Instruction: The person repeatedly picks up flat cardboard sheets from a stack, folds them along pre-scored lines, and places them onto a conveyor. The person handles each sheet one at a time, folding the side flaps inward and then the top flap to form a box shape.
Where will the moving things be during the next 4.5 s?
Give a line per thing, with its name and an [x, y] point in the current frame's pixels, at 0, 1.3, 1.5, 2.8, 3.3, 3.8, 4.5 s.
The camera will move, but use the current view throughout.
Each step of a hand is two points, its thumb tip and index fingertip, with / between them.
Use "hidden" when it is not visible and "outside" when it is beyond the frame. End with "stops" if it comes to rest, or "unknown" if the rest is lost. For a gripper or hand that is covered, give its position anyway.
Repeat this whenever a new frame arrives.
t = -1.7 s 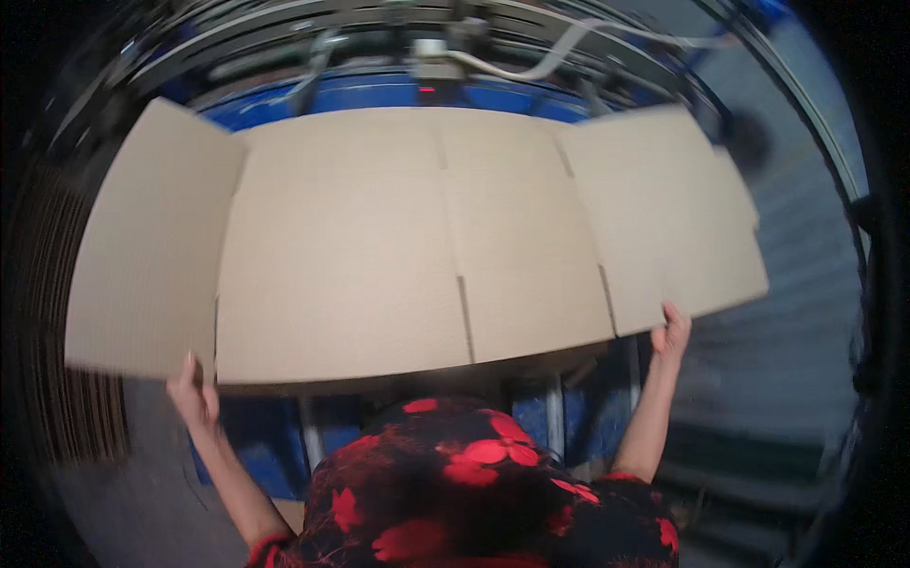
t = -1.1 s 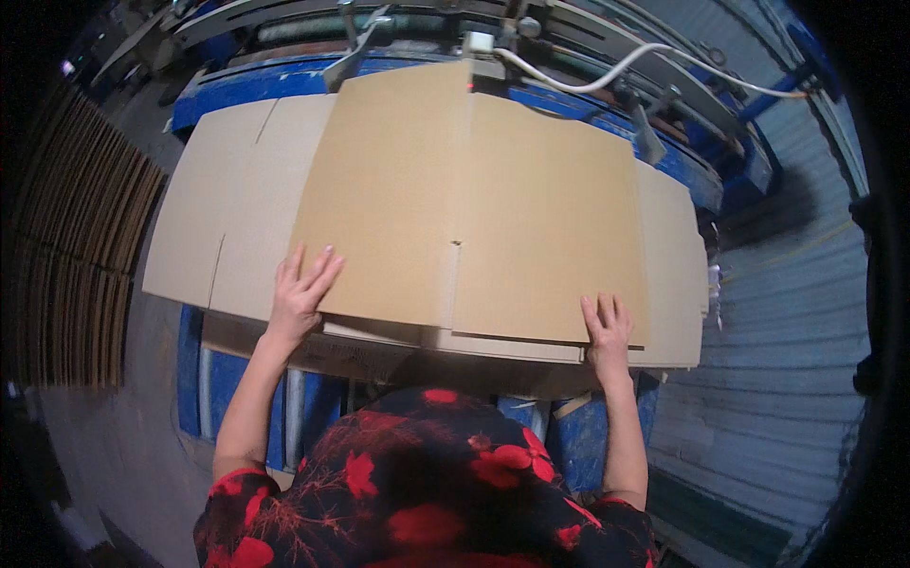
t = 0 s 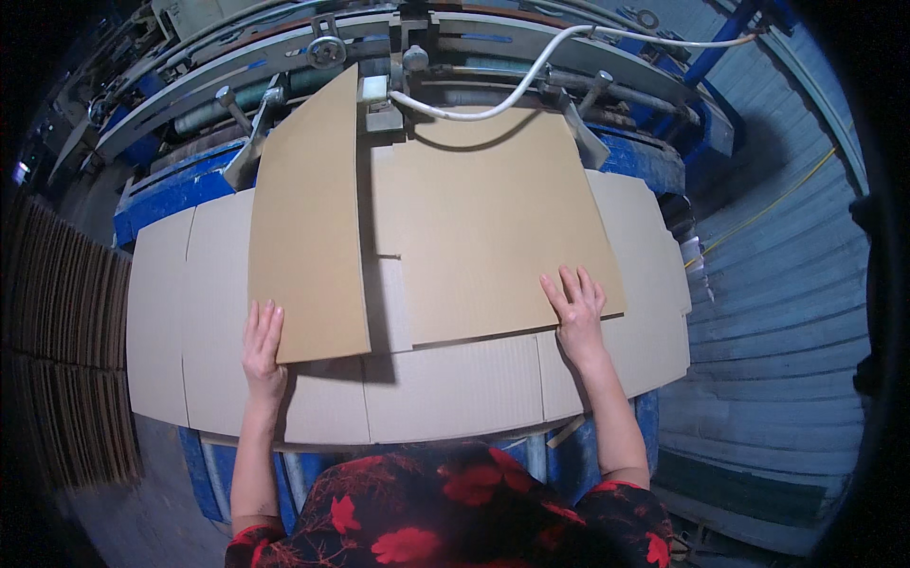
flat cardboard box blank: [427, 234] [358, 71] [358, 71] hidden hidden hidden hidden
flat cardboard box blank: [412, 376] [310, 301] [303, 299] [397, 306] [404, 271] [411, 234] [394, 101]
left hand: [281, 339]/[284, 311] [185, 392]/[176, 410] [161, 397]/[148, 407] [276, 398]/[296, 377] [261, 371]/[261, 339] [280, 349]/[285, 323] [291, 205]/[285, 172]
right hand: [569, 306]/[545, 275] [653, 333]/[681, 333] [652, 346]/[672, 349] [563, 373]/[544, 349] [557, 340]/[535, 313] [564, 306]/[544, 276] [549, 169]/[538, 145]

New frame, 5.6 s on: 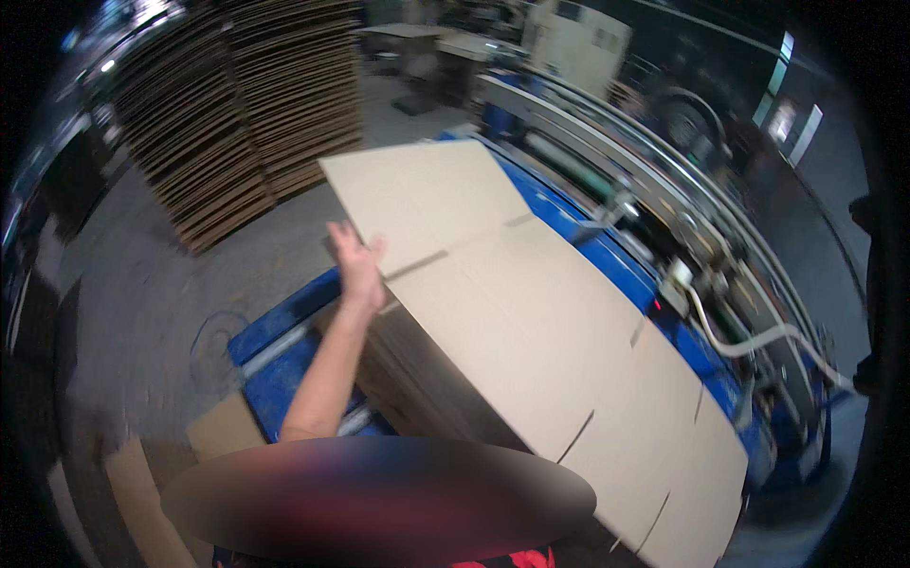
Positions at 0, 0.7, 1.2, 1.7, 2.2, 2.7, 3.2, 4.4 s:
flat cardboard box blank: [547, 341] [593, 411] [610, 406] [666, 371] [693, 302] [699, 270] [699, 270] hidden
flat cardboard box blank: hidden [707, 529] [707, 529] [707, 529] [707, 529] [571, 363] [624, 406] [675, 377]
left hand: [377, 237]/[333, 225] [420, 327]/[424, 311] [461, 368]/[498, 363] [523, 317]/[558, 309] [589, 275]/[610, 257] [369, 274]/[336, 266] [350, 232]/[326, 220] [521, 316]/[552, 305]
right hand: [704, 539]/[705, 533] [629, 561]/[655, 545] [637, 542]/[646, 517] [677, 493]/[685, 461] [719, 412]/[723, 390] outside outside [665, 497]/[672, 468]

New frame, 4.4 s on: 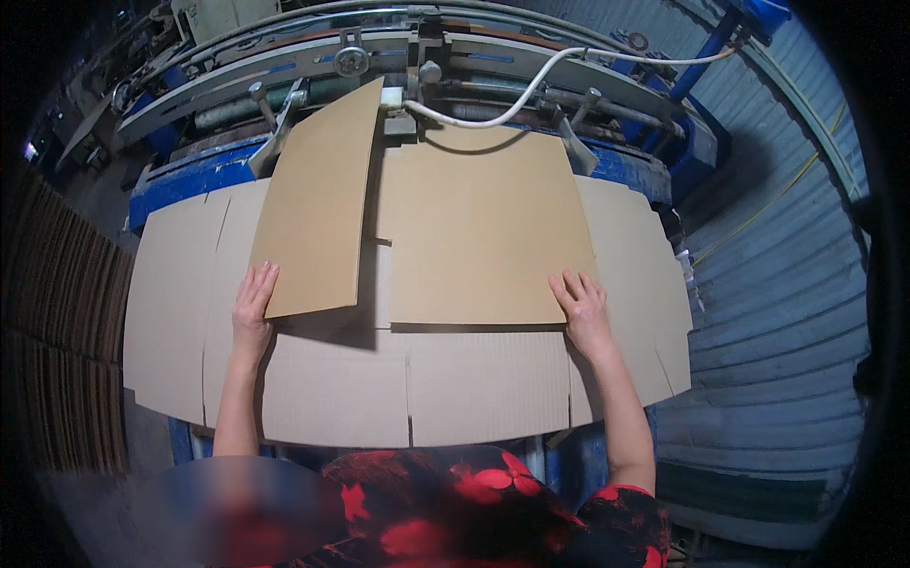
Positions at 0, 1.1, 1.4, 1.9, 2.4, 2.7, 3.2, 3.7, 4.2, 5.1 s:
flat cardboard box blank: [419, 227] [408, 95] [408, 95] hidden hidden hidden hidden hidden hidden hidden
flat cardboard box blank: [412, 362] [427, 302] [431, 308] [398, 298] [377, 306] [395, 283] [419, 261] [416, 190] [417, 106] hidden
flat cardboard box blank: hidden hidden hidden hidden [626, 284] [626, 284] [626, 284] [626, 284] [626, 284] [213, 335]
left hand: [269, 297]/[276, 265] [159, 371]/[156, 376] [153, 373]/[156, 375] [134, 362]/[139, 350] [203, 377]/[203, 373] [285, 361]/[313, 333] [278, 336]/[291, 310] [307, 253]/[329, 220] [386, 225]/[381, 190] [201, 347]/[183, 375]
right hand: [576, 305]/[555, 276] [648, 380]/[676, 381] [634, 361]/[664, 377] [612, 364]/[616, 347] [590, 388]/[591, 365] [591, 370]/[576, 345] [598, 343]/[583, 317] [579, 241]/[568, 224] [552, 177]/[546, 161] [376, 356]/[358, 329]

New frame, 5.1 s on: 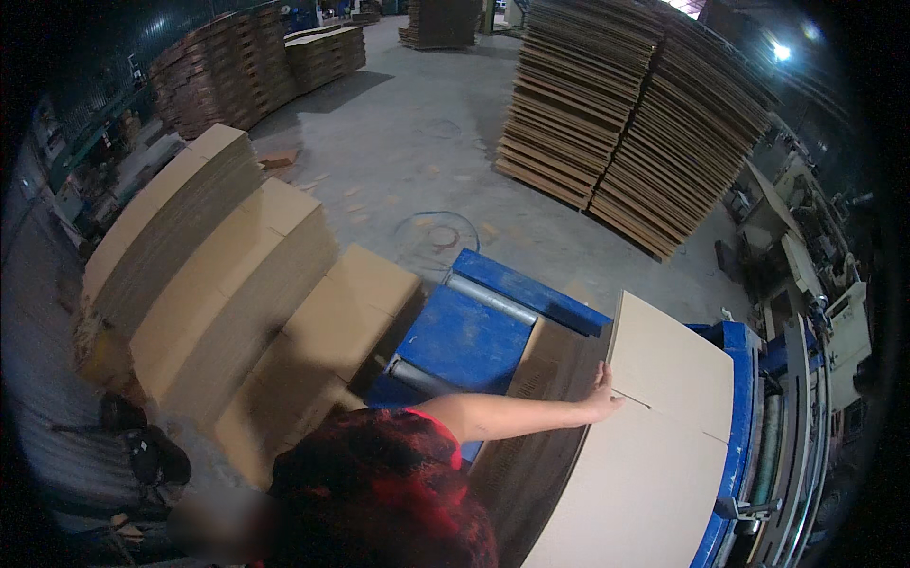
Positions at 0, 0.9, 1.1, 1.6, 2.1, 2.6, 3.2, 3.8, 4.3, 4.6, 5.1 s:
flat cardboard box blank: [647, 476] [680, 415] [679, 405] [613, 538] outside outside outside outside hidden hidden hidden
flat cardboard box blank: hidden hidden hidden hidden [496, 558] [496, 558] [496, 558] [496, 558] [568, 565] outside outside
left hand: [622, 401]/[604, 361] [670, 397]/[664, 352] [683, 359]/[670, 350] [607, 370]/[617, 370] [575, 475]/[599, 477] [618, 528]/[638, 545] [636, 533]/[653, 550] [691, 546]/[709, 554] [602, 352]/[588, 332] [616, 354]/[601, 336] [635, 350]/[627, 349]
right hand: outside [549, 505]/[577, 492] [553, 512]/[583, 500] outside outside outside outside unknown

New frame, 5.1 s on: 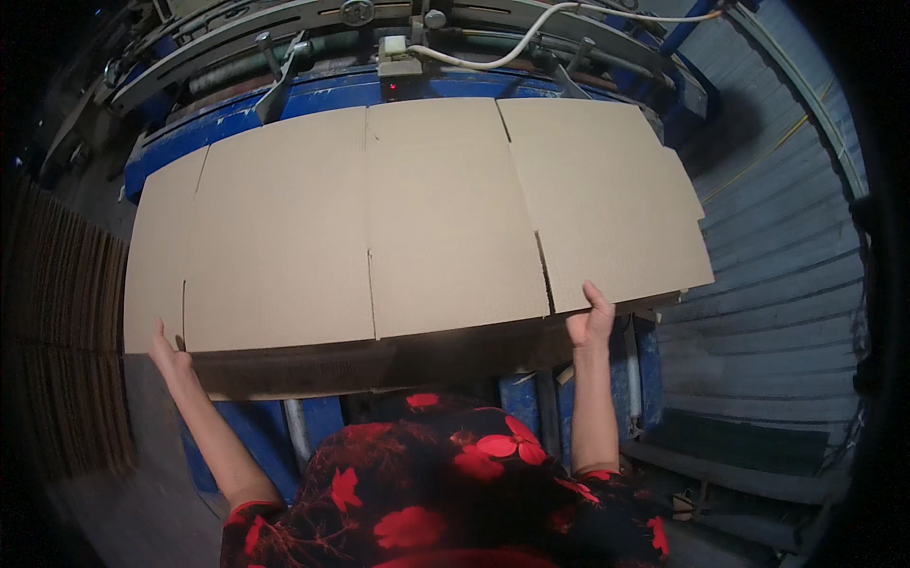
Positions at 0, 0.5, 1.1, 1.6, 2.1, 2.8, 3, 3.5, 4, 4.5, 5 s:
flat cardboard box blank: [405, 224] [414, 231] [425, 184] [426, 132] [412, 61] [392, 29] [392, 29] hidden hidden hidden hidden
flat cardboard box blank: hidden hidden [414, 301] [414, 301] [414, 301] [381, 225] [355, 232] [406, 237] [385, 252] [411, 268] [409, 240]
left hand: [155, 318]/[161, 319] [155, 328]/[161, 317] [294, 276]/[306, 238] [302, 212]/[316, 178] [307, 129]/[318, 98] [174, 337]/[164, 355] [157, 332]/[143, 340] [138, 353]/[142, 339] [275, 374]/[289, 345] [273, 378]/[283, 356] [258, 361]/[254, 328]
right hand: [596, 281]/[598, 268] [638, 302]/[640, 288] [594, 240]/[575, 213] [578, 193]/[561, 170] [567, 119]/[550, 97] [648, 281]/[651, 281] [660, 275]/[662, 274] [631, 294]/[636, 278] [564, 322]/[550, 295] [587, 348]/[575, 322] [622, 317]/[606, 287]

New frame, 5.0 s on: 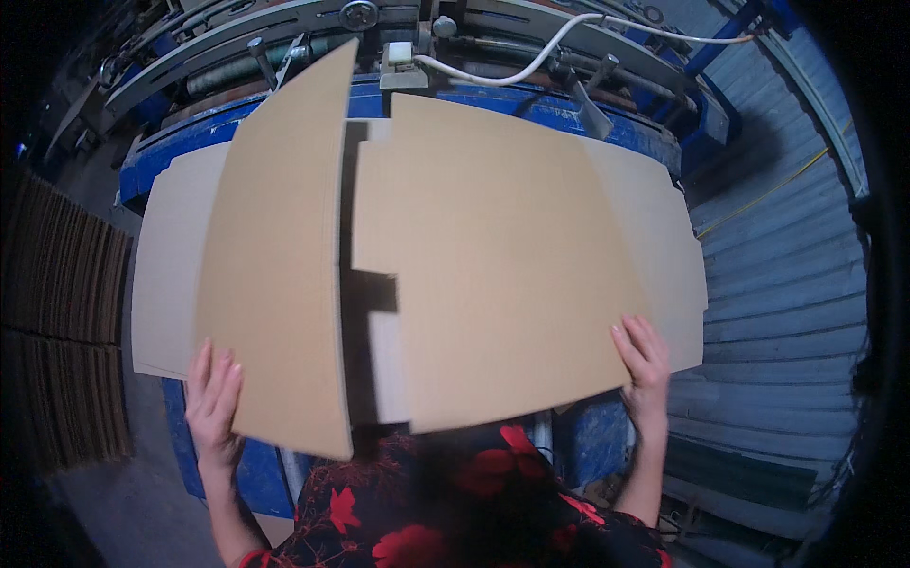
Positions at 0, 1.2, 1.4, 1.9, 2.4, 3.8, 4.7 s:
flat cardboard box blank: [412, 270] [423, 100] [414, 74] [403, 39] hidden hidden hidden
flat cardboard box blank: [171, 270] [171, 270] [171, 270] [312, 252] [377, 260] [393, 262] [418, 96]
left hand: [253, 394]/[247, 363] [310, 154]/[335, 124] [337, 121]/[342, 101] [182, 340]/[165, 366] [153, 347]/[152, 347] [216, 364]/[207, 339] [305, 158]/[325, 125]
right hand: [629, 360]/[616, 330] [575, 151]/[557, 132] [569, 123]/[563, 108] [608, 223]/[614, 205] [688, 341]/[690, 334] [599, 351]/[595, 325] [569, 150]/[552, 134]

